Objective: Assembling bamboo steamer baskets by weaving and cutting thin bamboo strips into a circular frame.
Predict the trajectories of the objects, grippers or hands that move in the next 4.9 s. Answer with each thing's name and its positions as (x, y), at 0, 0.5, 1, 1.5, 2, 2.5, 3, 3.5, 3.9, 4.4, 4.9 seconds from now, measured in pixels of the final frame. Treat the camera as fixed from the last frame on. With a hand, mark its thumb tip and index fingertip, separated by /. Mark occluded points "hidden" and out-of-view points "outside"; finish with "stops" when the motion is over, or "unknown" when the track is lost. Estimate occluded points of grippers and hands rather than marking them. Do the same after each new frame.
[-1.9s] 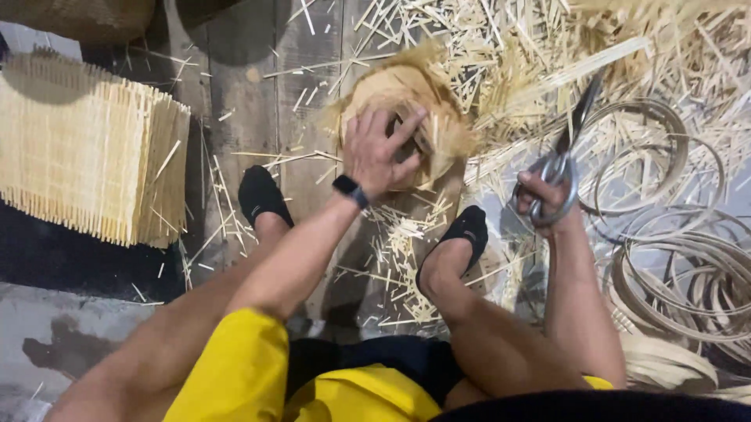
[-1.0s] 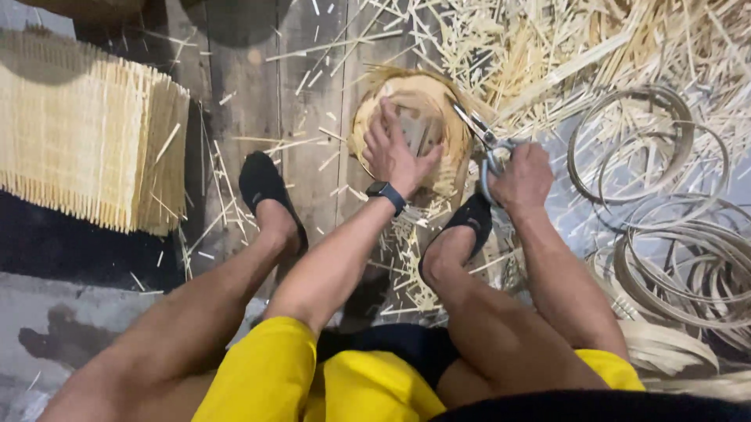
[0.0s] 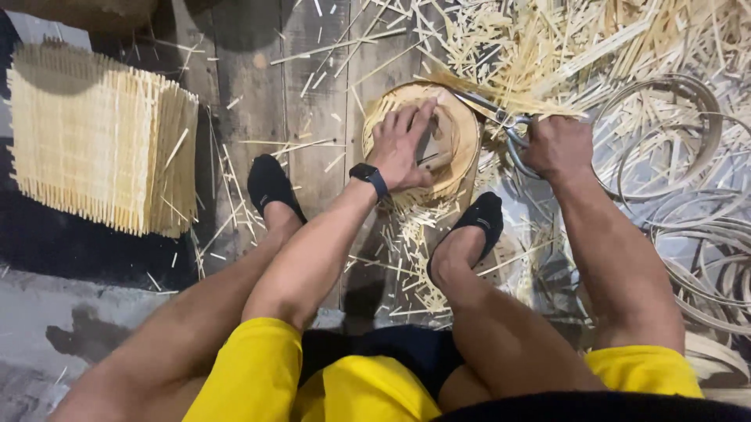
large metal scissors: (502, 117) (503, 111) (491, 112) (492, 117) (495, 122) (499, 109) (498, 127) (484, 122) (486, 118) (565, 89) (567, 63)
left hand: (426, 180)/(429, 94) (442, 167)/(411, 95) (425, 175)/(431, 97) (447, 165)/(427, 107) (423, 186)/(444, 134) (452, 167)/(413, 106) (446, 172)/(425, 108) (432, 176)/(453, 123) (429, 168)/(462, 149) (434, 152)/(428, 125) (427, 93)/(419, 92)
right hand: (521, 140)/(536, 136) (508, 138)/(536, 121) (497, 132)/(533, 113) (509, 137)/(529, 122) (510, 143)/(536, 124) (509, 137)/(543, 117) (499, 154)/(541, 133) (499, 148)/(533, 122) (496, 142)/(537, 125) (529, 128)/(584, 110) (478, 140)/(480, 141)

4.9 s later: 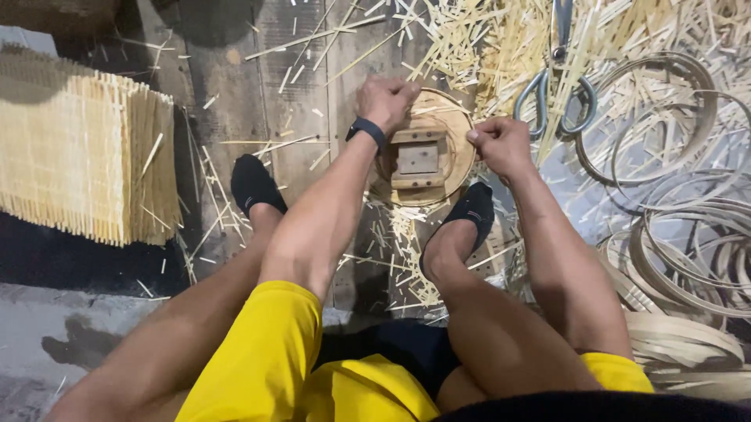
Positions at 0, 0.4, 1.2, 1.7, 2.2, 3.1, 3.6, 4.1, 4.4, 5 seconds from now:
round wooden mold with handle: (420, 149) (420, 149) (414, 129) (408, 136) (391, 165) (512, 123) (510, 123) (470, 138) (421, 107) (399, 86)
round woven bamboo tray: (422, 147) (422, 138) (416, 127) (408, 135) (389, 157) outside outside outside hidden hidden
left hand: (416, 88)/(408, 87) (371, 101)/(364, 100) (393, 174)/(400, 170) (358, 146)/(364, 143) (345, 132)/(347, 155) outside unknown
right hand: (471, 134)/(473, 135) (471, 152)/(474, 151) (455, 164)/(455, 171) (406, 182)/(417, 105) (389, 199)/(410, 130) (511, 159)/(560, 94) (503, 159)/(556, 94) (470, 173)/(505, 100) (487, 109)/(457, 91) (464, 129)/(459, 133)

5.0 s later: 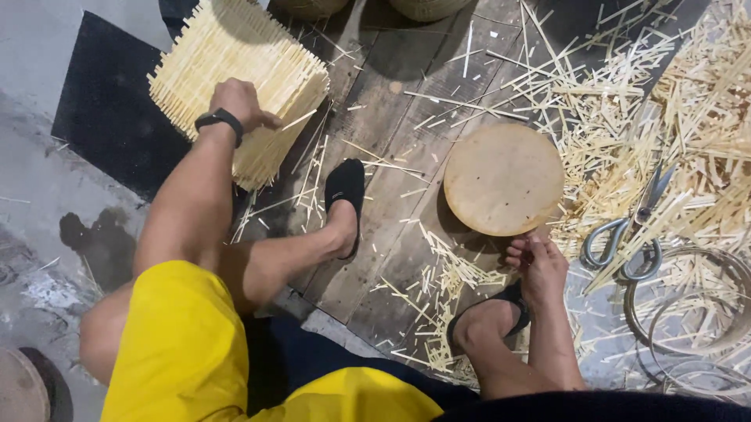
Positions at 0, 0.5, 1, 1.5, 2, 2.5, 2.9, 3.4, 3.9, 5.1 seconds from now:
woven bamboo mat: (232, 82) (423, 103) (512, 180) (503, 189) (518, 182) stops
thin bamboo hoop: hidden hidden hidden hidden outside (578, 207) (548, 198) (518, 179) (509, 182) (509, 191)
left hand: (278, 126)/(248, 109) (412, 145)/(410, 148) (449, 168)/(430, 147) (443, 169)/(429, 151) (450, 149)/(446, 129) (499, 160)/(510, 173) (476, 155)/(476, 177) (460, 152)/(458, 139) (454, 162)/(450, 154) (457, 169)/(451, 157)
right hand: (534, 235)/(527, 237) (575, 227)/(553, 224) (538, 218)/(547, 217) (628, 291)/(659, 298) (740, 355)/(740, 350) (683, 253)/(640, 241) (647, 213)/(618, 220) (585, 204)/(595, 189) (566, 207)/(575, 201) (563, 213)/(574, 207)

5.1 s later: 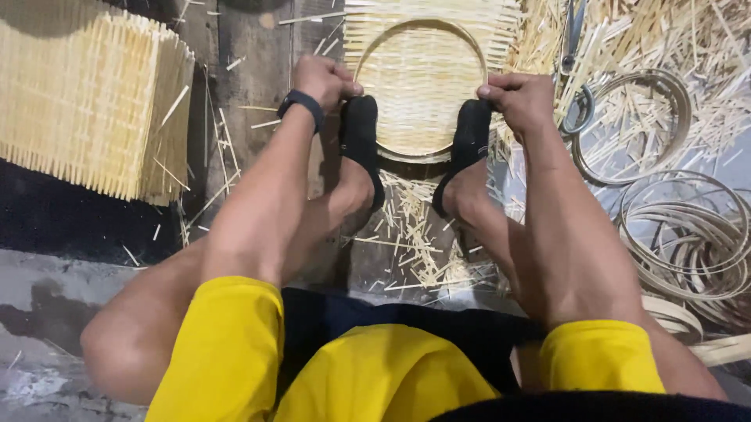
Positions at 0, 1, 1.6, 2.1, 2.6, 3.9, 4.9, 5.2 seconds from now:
large metal scissors: (569, 68) (569, 68) (569, 68) (546, 96) (545, 99) (501, 129) (499, 113) (506, 124)
round wooden mold with handle: hidden hidden hidden (403, 99) (407, 94) (434, 108) (450, 124) (439, 124)
woven bamboo mat: (425, 76) (422, 84) (459, 66) (399, 99) (406, 91) (431, 109) (445, 124) (435, 123)
left hand: (360, 86)/(349, 74) (421, 10)/(412, 24) (427, 75)/(421, 61) (413, 120)/(368, 77) (425, 118)/(383, 56) (460, 134)/(440, 78) (427, 175)/(472, 119) (473, 146)/(451, 103)
right hand: (478, 91)/(487, 82) (456, 18)/(459, 39) (612, 134)/(613, 133) (529, 131)/(552, 123) (553, 116)/(569, 104) (507, 148)/(524, 140) (504, 138)/(533, 121) (510, 141)/(538, 129)

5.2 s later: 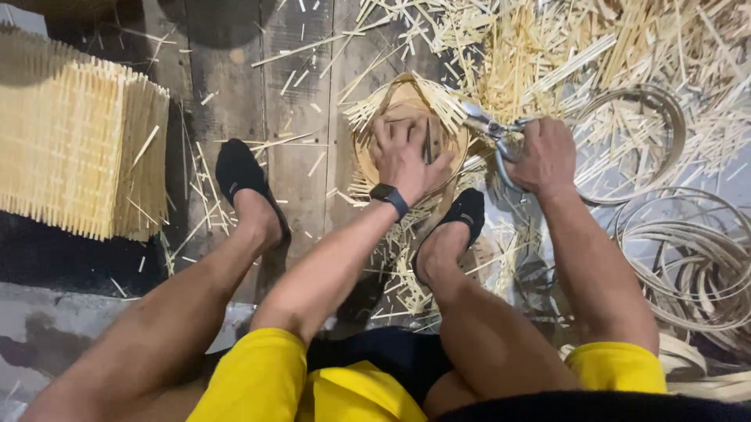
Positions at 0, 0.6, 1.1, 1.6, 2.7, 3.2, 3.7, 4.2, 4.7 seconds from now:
large metal scissors: (495, 130) (503, 126) (497, 126) (487, 121) (500, 126) (580, 182) (639, 37) (556, 106) (556, 106)
round wooden mold with handle: (411, 141) (418, 141) (415, 140) (414, 144) (413, 142) (428, 140) stops
woven bamboo mat: (408, 138) (414, 141) (413, 138) (413, 144) (411, 143) (422, 141) (422, 141) (422, 141) (429, 150)
thin bamboo hoop: hidden hidden hidden hidden (411, 143) (422, 141) (422, 141) (422, 141) (432, 148)
left hand: (453, 159)/(428, 114) (423, 181)/(440, 148) (436, 177)/(424, 120) (420, 186)/(431, 121) (419, 195)/(442, 140) (429, 164)/(398, 91) (421, 168)/(397, 99) (433, 95)/(420, 93) (431, 85)/(419, 87)
right hand: (499, 148)/(530, 135) (510, 146)/(532, 132) (504, 147)/(526, 135) (499, 143)/(522, 127) (513, 140)/(528, 136) (575, 201)/(588, 197) (609, 40)/(632, 61) (490, 156)/(500, 146) (468, 152)/(471, 157)

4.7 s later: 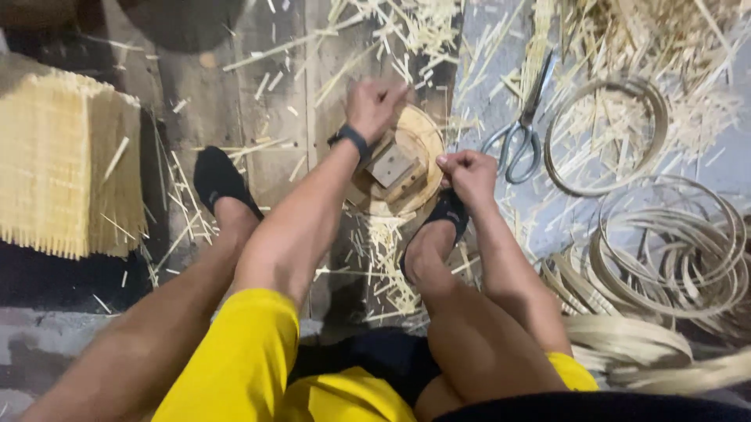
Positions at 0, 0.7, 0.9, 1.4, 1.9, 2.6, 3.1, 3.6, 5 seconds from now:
round wooden mold with handle: (393, 163) (376, 152) (375, 140) (332, 169) (326, 165) (462, 131) (468, 135) (469, 129) (325, 154)
woven bamboo mat: (393, 163) (387, 146) (385, 135) (363, 136) (354, 124) (327, 94) outside outside hidden
thin bamboo hoop: (393, 163) (378, 151) (376, 140) (320, 159) (305, 145) (277, 112) hidden hidden hidden
left hand: (403, 90)/(391, 92) (344, 137)/(344, 137) (356, 167)/(364, 164) (350, 149)/(347, 117) (316, 113)/(328, 102) (371, 157)/(367, 134) unknown
right hand: (444, 155)/(447, 160) (445, 159)/(443, 160) (429, 170)/(424, 176) (396, 174)/(428, 130) (403, 158)/(411, 140) (487, 129)/(526, 115) (489, 133)/(530, 119) (491, 134)/(537, 120) (427, 126)/(409, 118)

